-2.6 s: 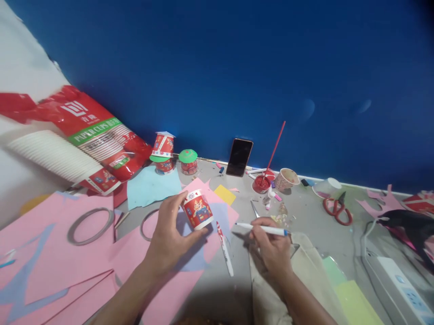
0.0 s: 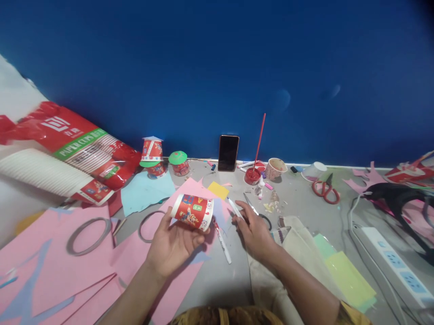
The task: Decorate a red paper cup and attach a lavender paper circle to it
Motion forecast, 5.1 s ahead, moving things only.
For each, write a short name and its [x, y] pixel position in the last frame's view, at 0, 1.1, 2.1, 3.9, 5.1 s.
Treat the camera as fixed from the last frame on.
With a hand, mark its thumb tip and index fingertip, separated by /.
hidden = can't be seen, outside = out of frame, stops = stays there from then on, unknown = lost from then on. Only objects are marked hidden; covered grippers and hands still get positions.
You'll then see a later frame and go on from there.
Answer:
red printed paper cup: [193, 212] [217, 253] [219, 237] hidden [199, 219]
white marker with blue end: [235, 209] [255, 235] [252, 224] [238, 218] [237, 216]
left hand: [180, 207]/[198, 207] [213, 227]/[232, 257] [208, 252]/[215, 217] unknown
right hand: [238, 217]/[233, 204] [232, 291]/[218, 217] [223, 274]/[221, 209] [234, 225]/[229, 217] [234, 223]/[230, 220]

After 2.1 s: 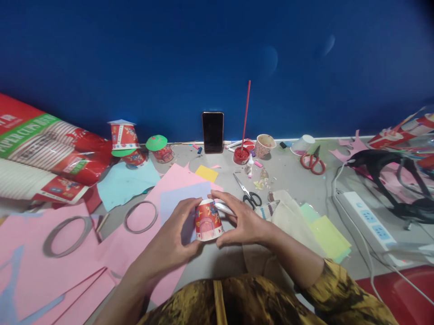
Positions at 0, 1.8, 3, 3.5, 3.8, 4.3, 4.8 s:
red printed paper cup: [208, 220] hidden [185, 205] [181, 207] [175, 204] [169, 207] [182, 201]
white marker with blue end: [224, 209] [222, 201] stops
white marker with red cap: [213, 222] [213, 222] [213, 222] [213, 222] [209, 214] [222, 196] [223, 194]
right hand: [214, 253]/[208, 193] [225, 206]/[219, 199] [224, 204]/[220, 202] [213, 221]/[217, 221] [208, 248]/[206, 226] [219, 217]/[210, 206] [226, 209]/[212, 204]

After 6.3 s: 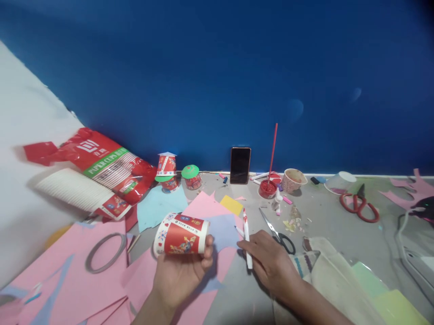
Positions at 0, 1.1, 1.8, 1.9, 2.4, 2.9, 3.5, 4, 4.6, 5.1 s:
red printed paper cup: [182, 235] [210, 249] [212, 227] [211, 227] [210, 225] [210, 223] [234, 258] [247, 198] [239, 197] [233, 209]
white marker with blue end: [241, 233] hidden hidden hidden [236, 229] [238, 233] [246, 239] [255, 245] stops
white marker with red cap: [247, 239] [251, 240] [243, 227] [242, 227] [239, 229] [241, 231] [240, 238] [240, 245] stops
left hand: [187, 239]/[202, 231] [190, 260]/[206, 236] [212, 243]/[196, 214] [213, 243]/[195, 214] [208, 238]/[195, 213] [214, 238]/[195, 213] [230, 285]/[222, 230] [212, 242]/[202, 215] [210, 234]/[200, 210] [221, 236]/[207, 198]
right hand: [255, 251]/[238, 246] [256, 249]/[240, 243] [248, 251]/[238, 237] [248, 252]/[238, 237] [241, 269]/[233, 242] [240, 271]/[234, 242] [238, 303]/[239, 220] [242, 210]/[246, 184] [237, 211]/[241, 183] [235, 238]/[239, 186]

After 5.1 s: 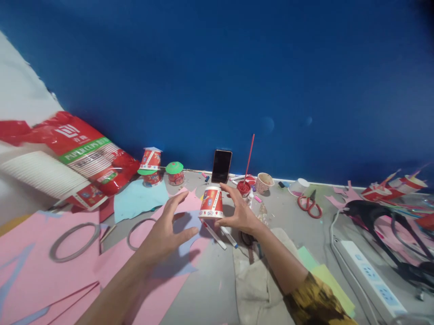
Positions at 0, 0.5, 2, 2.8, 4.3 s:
red printed paper cup: [212, 202] [203, 219] [204, 217] [180, 198] [190, 211]
white marker with blue end: [229, 237] [229, 237] [229, 237] [229, 237] [228, 186]
left hand: [199, 222]/[189, 191] [203, 235]/[202, 199] [196, 234]/[196, 196] [184, 210]/[169, 186] [188, 225]/[182, 192]
right hand: [211, 227]/[219, 183] [202, 250]/[204, 195] [207, 238]/[207, 198] [234, 202]/[232, 206] [234, 194]/[231, 186]

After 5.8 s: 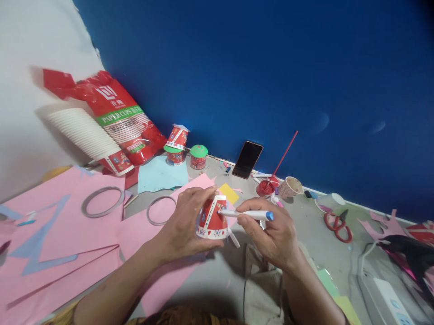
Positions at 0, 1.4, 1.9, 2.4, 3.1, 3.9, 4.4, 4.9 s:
red printed paper cup: [213, 217] [218, 209] [201, 187] [202, 188] [210, 193] [215, 210] [216, 212] [218, 212]
white marker with blue end: [247, 215] [270, 210] [247, 201] [238, 216] [240, 229] stops
long red paintbrush: [283, 157] [283, 157] [283, 157] [283, 157] [310, 157] [333, 223] [327, 222] [332, 219]
left hand: [220, 239]/[218, 188] [214, 220]/[214, 184] [202, 198]/[190, 169] [206, 200]/[192, 170] [211, 205]/[203, 177] [215, 223]/[215, 186] stops
right hand: [240, 211]/[236, 215] [258, 204]/[257, 213] [240, 210]/[234, 201] [240, 224]/[235, 224] [285, 162]/[284, 176] [260, 206]/[255, 209] [250, 209]/[247, 215] [258, 208]/[253, 213]

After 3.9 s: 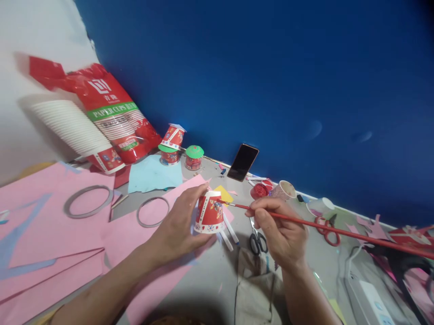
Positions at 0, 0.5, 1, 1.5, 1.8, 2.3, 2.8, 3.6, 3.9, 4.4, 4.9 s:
red printed paper cup: [210, 212] [210, 215] [213, 215] [213, 216] [214, 214] [216, 214] [216, 212] [213, 209] [217, 215] stops
long red paintbrush: [325, 227] [319, 226] [324, 223] [330, 233] [335, 230] [352, 230] [364, 266] [326, 280] [331, 282] [359, 276] [370, 280]
left hand: [208, 226]/[210, 188] [211, 229]/[213, 191] [210, 228]/[212, 190] [209, 230]/[212, 191] [209, 227]/[212, 190] [211, 227]/[214, 189] [209, 225]/[212, 189] [204, 221]/[210, 189] [210, 224]/[220, 194] [209, 226]/[214, 192] [208, 229]/[214, 193]
right hand: [255, 209]/[250, 212] [245, 212]/[241, 218] [253, 211]/[248, 216] [247, 213]/[243, 223] [255, 211]/[252, 220] [262, 212]/[257, 220] [261, 219]/[254, 221] [249, 239]/[240, 241] [252, 233]/[242, 234] [264, 229]/[257, 231] [261, 228]/[256, 231]

